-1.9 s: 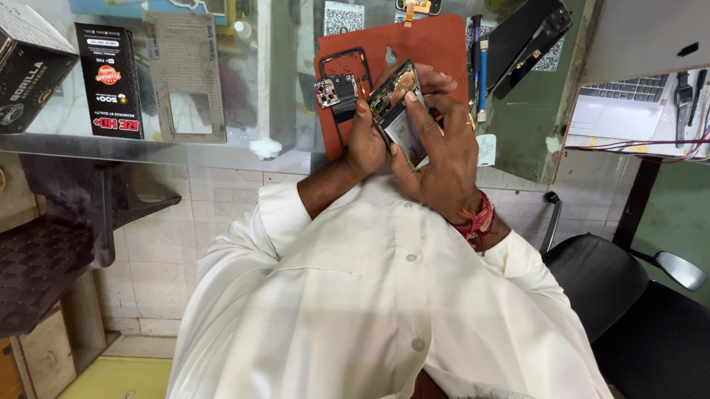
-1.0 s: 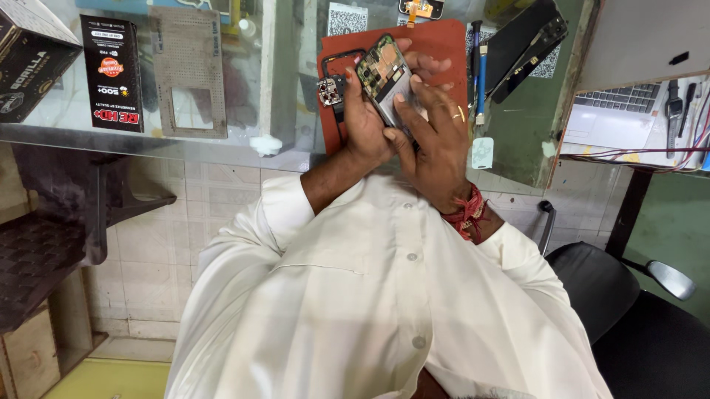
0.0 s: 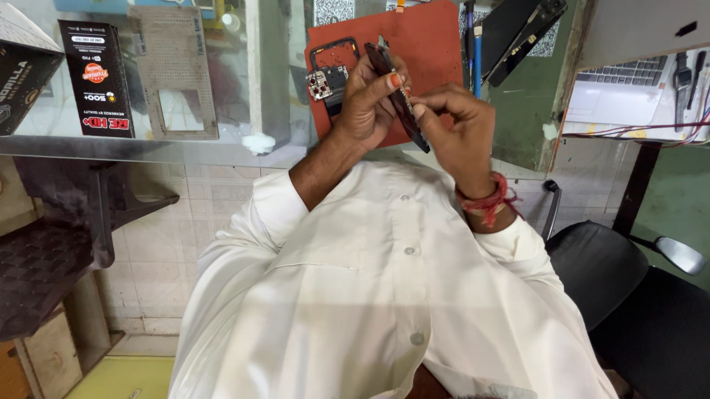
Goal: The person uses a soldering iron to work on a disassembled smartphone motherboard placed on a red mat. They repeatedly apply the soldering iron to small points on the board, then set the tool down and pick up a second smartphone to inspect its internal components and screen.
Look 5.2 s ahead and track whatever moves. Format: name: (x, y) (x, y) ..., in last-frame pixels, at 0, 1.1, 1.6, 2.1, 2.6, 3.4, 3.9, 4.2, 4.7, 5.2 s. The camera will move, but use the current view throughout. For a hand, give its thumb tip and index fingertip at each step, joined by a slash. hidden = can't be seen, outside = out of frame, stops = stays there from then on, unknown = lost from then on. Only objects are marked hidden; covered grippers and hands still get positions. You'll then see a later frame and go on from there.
opened smartphone with exposed internals: (398, 98) (408, 100) (407, 99) (411, 94) (415, 91) stops
left hand: (395, 78)/(393, 65) (416, 81)/(405, 65) (415, 82)/(406, 65) (425, 76)/(413, 61) (437, 72)/(422, 53) stops
right hand: (415, 106)/(412, 100) (426, 106)/(428, 109) (425, 107)/(428, 108) (431, 101)/(433, 105) stops

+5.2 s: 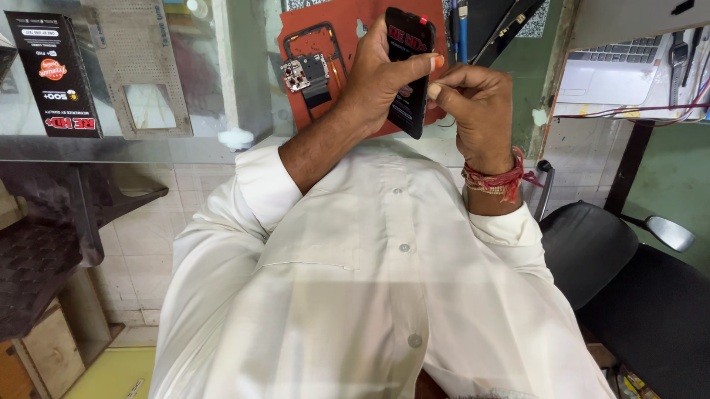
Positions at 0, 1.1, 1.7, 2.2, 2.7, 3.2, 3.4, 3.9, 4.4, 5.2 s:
opened smartphone with exposed internals: (409, 73) (402, 56) (405, 53) (406, 53) (409, 62) (386, 64) (394, 72) (400, 80) (402, 77) (434, 55)
silver phone battery: hidden hidden hidden hidden hidden (395, 84) (402, 91) (405, 99) (408, 94) (417, 97)
left hand: (433, 59)/(417, 36) outside/(397, 10) outside/(396, 4) (394, 22)/(406, 2) (388, 43)/outside (316, 34)/outside (333, 39)/(416, 12) (354, 52)/(431, 19) (361, 50)/(429, 11) (475, 91)/outside
right hand: (431, 88)/(434, 91) (415, 102)/(418, 81) (412, 118)/(420, 69) (419, 113)/(424, 74) (430, 101)/(435, 93) (384, 133)/(407, 100) (389, 110)/(418, 70) (391, 106)/(414, 58) (395, 104)/(437, 50) (392, 114)/(418, 60)

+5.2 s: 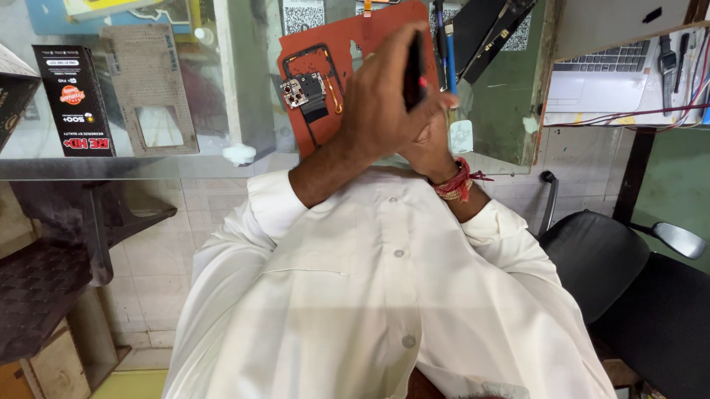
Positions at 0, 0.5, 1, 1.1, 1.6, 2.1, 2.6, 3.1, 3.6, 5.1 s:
opened smartphone with exposed internals: (415, 73) (373, 76) (370, 83) (371, 84) (380, 94) stops
silver phone battery: (406, 112) (412, 114) (437, 109) (419, 117) (392, 119) (393, 119) (395, 119) (392, 116) stops
left hand: (455, 103)/(418, 18) (357, 79)/(378, 10) (315, 71)/(379, 15) (320, 78)/(384, 18) (339, 98)/(399, 31) (347, 105)/(407, 36) (352, 111)/(413, 42) (354, 106)/(408, 37) (353, 96)/(399, 41) (348, 88)/(403, 47)
right hand: (385, 129)/(406, 78) (414, 115)/(434, 99) (428, 131)/(441, 77) (405, 142)/(426, 85) (380, 131)/(391, 80) (379, 129)/(393, 78) (380, 129)/(395, 78) (377, 129)/(392, 76) (378, 127)/(386, 74) (374, 123)/(392, 76)

